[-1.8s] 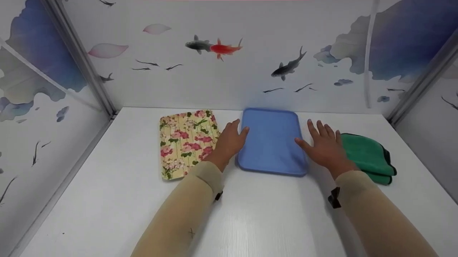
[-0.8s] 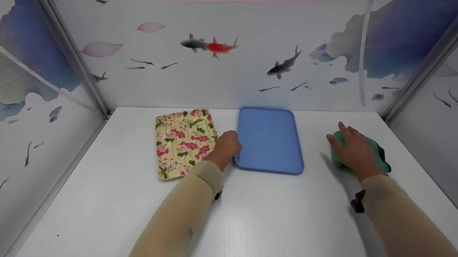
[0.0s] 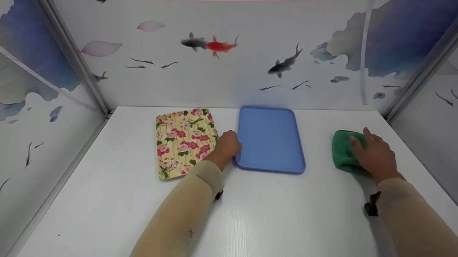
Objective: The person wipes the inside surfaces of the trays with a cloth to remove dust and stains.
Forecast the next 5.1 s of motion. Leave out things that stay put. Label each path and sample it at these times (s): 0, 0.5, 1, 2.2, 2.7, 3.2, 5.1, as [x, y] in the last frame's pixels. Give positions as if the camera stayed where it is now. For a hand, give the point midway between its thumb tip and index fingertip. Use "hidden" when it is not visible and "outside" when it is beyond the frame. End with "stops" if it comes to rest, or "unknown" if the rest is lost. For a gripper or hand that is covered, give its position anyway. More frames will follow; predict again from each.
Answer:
green cloth with black trim: [356, 153] [356, 153] [359, 155] [358, 155] [354, 151] [349, 147] [336, 132]
left hand: [240, 143] [239, 145] [239, 145] [247, 145] [247, 143] [250, 143] [247, 139]
right hand: [361, 134] [381, 145] [384, 165] [383, 164] unknown

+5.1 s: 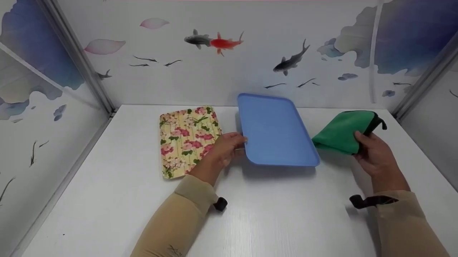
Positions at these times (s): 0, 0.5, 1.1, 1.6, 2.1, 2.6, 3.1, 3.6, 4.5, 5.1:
green cloth with black trim: [346, 132] [339, 130] [324, 132] [307, 137] [300, 142] [295, 143] [287, 144] [277, 143] [274, 132] [279, 126]
right hand: [358, 132] [347, 130] [330, 133] [317, 141] [311, 149] [305, 153] [296, 155] [284, 156] [281, 144] [288, 137]

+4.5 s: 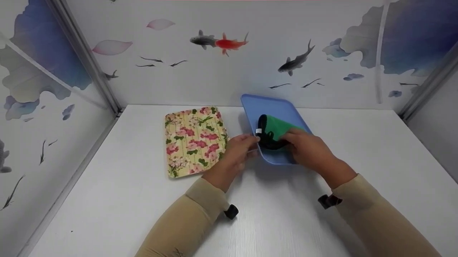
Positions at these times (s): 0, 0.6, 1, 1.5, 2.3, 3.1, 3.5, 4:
blue plastic tray: [278, 130] [280, 131] [282, 132] [279, 132] [281, 131] [284, 133] stops
green cloth with black trim: [278, 132] [284, 126] [284, 124] [277, 122] [266, 120] [268, 112] [277, 112] [284, 112]
right hand: [286, 144] [293, 137] [293, 135] [281, 133] [269, 132] [275, 126] [284, 124] [293, 126]

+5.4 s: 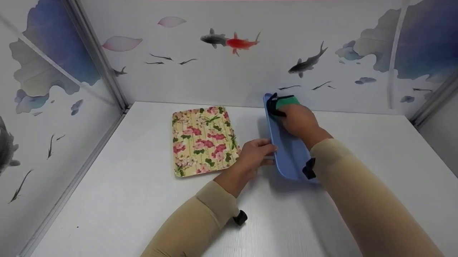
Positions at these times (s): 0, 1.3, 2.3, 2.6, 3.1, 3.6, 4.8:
blue plastic tray: [295, 138] [294, 137] [295, 137] [294, 135] [292, 135] [290, 134] [286, 132]
green cloth with black trim: [282, 107] [277, 117] [296, 123] [298, 122] [299, 124] [290, 127] [286, 136]
left hand: [280, 145] [276, 142] [275, 142] [274, 140] stops
right hand: [282, 118] [278, 132] [303, 140] [307, 138] [301, 141] [292, 144] [298, 153]

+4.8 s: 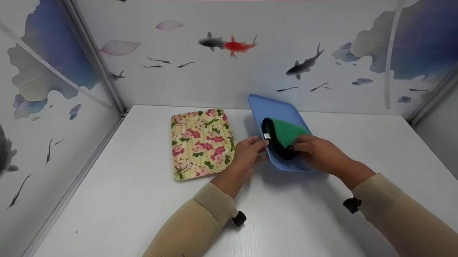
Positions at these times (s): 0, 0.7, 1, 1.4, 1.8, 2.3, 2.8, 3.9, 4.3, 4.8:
green cloth with black trim: [284, 138] [299, 135] [301, 137] [300, 141] [294, 142] [286, 144] [286, 146] [310, 148] [316, 147] [314, 136]
right hand: [297, 155] [313, 151] [315, 153] [313, 158] [302, 159] [290, 161] [295, 167] [322, 163] [326, 161] [323, 149]

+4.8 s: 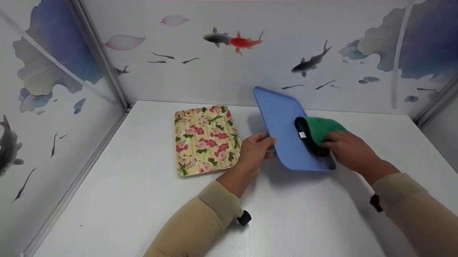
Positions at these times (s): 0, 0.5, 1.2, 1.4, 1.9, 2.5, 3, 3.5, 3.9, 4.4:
blue plastic tray: [293, 130] [301, 134] [309, 138] [308, 138] [306, 141] [304, 142] [303, 140] [299, 138] [294, 134] [292, 132]
green cloth with black trim: [319, 134] [318, 121] [315, 114] [311, 112] [294, 107] [284, 107] [286, 122] [292, 134] [301, 137] [303, 135]
left hand: [278, 138] [283, 140] [290, 143] [290, 145] [292, 147] [289, 146] [285, 145] [282, 143] [277, 139] [275, 138]
right hand: [328, 148] [328, 135] [319, 126] [314, 123] [298, 116] [289, 121] [294, 137] [304, 147] [313, 150] [325, 141]

